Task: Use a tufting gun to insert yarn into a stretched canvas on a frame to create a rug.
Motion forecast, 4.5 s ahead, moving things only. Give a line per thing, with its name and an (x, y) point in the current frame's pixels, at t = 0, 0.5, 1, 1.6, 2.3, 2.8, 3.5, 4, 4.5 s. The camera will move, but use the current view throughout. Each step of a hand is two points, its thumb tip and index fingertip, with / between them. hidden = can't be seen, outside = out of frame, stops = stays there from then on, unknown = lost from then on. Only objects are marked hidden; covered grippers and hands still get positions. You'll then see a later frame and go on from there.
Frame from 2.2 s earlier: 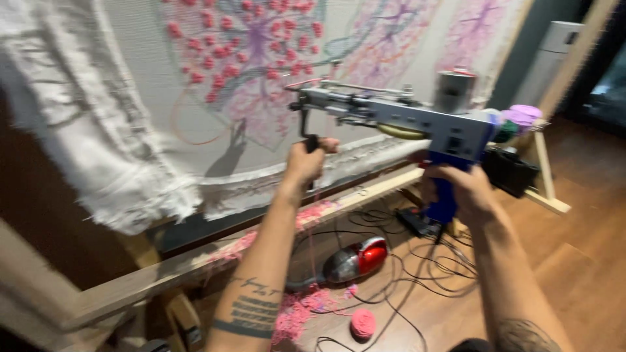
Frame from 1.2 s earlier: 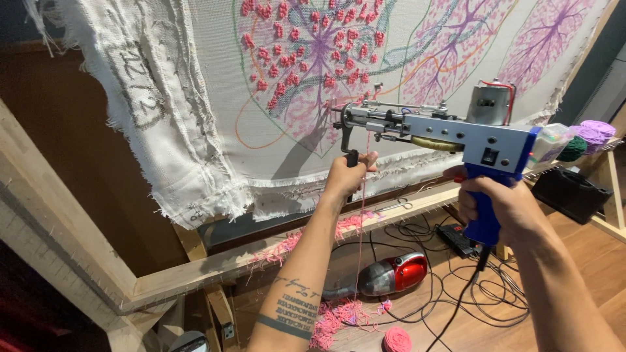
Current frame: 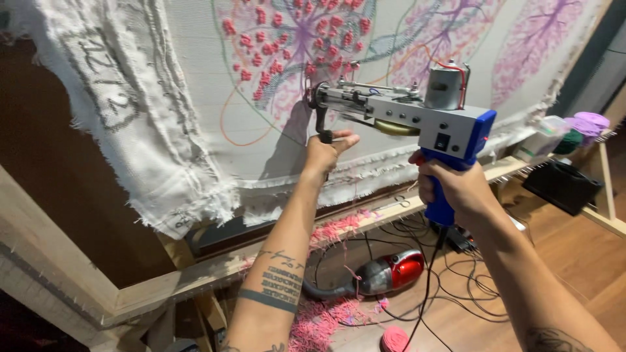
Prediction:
blue and silver tufting gun: (423, 119) (447, 119) (499, 132) (476, 135) (462, 132) (410, 141) (414, 121) (455, 117) (503, 127)
pink yarn strand: (339, 210) (344, 199) (375, 204) (367, 203) (368, 200) (350, 196) (351, 192) (370, 188) (386, 187)
left hand: (356, 141)/(348, 134) (368, 136)/(348, 134) (391, 147)/(394, 154) (385, 156)/(380, 163) (380, 151)/(372, 156) (357, 139)/(354, 140) (359, 132)/(353, 132) (372, 134)/(375, 137) (387, 128)/(384, 142)
right hand: (418, 169)/(417, 163) (450, 172)/(435, 156) (504, 184)/(481, 163) (481, 184)/(466, 171) (468, 182)/(454, 173) (417, 186)/(413, 173) (415, 171)/(412, 158) (463, 174)/(455, 162) (505, 183)/(483, 160)

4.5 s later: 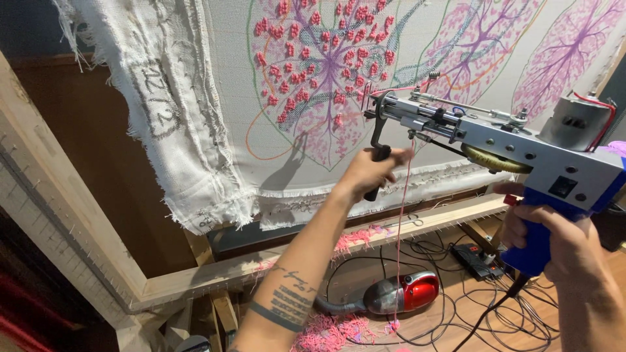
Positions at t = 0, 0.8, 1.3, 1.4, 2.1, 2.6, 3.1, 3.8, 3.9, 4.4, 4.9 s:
blue and silver tufting gun: (523, 154) (501, 156) (492, 161) (494, 159) (490, 158) (467, 143) (440, 136) (494, 149) (505, 151) (507, 156) (508, 159)
pink yarn strand: (402, 205) (398, 210) (391, 216) (391, 216) (387, 220) (384, 212) (382, 202) (375, 215) (385, 216) (389, 213) (383, 218)
left hand: (405, 149)/(403, 162) (368, 161)/(371, 160) (403, 165)/(409, 163) (403, 160)/(409, 162) (404, 178)/(403, 183) (396, 158)/(391, 171) (383, 143)/(378, 151) (403, 158)/(409, 159) (411, 163)/(414, 170) (409, 158)/(415, 158) (405, 157)/(416, 161)
right hand: (523, 211)/(501, 186) (505, 210)/(489, 192) (500, 212)/(479, 191) (497, 213)/(483, 198) (497, 214)/(477, 201) (471, 197)/(458, 188) (435, 186)/(428, 177) (497, 202)/(481, 188) (514, 209)/(495, 196) (515, 211)/(492, 192) (516, 217)/(491, 198)

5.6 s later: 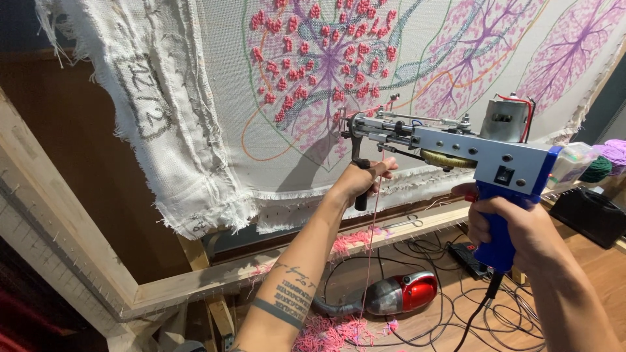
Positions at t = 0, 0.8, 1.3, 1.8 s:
blue and silver tufting gun: (474, 152) (438, 145) (447, 137) (493, 153)
pink yarn strand: (374, 217) (361, 206) (364, 204) (373, 210)
left hand: (393, 163)/(395, 171) (381, 145)/(379, 152) (383, 139)/(384, 145) (399, 159)/(404, 162)
right hand: (480, 207)/(464, 198) (439, 195)/(433, 181) (449, 189)/(438, 174) (500, 207)/(483, 189)

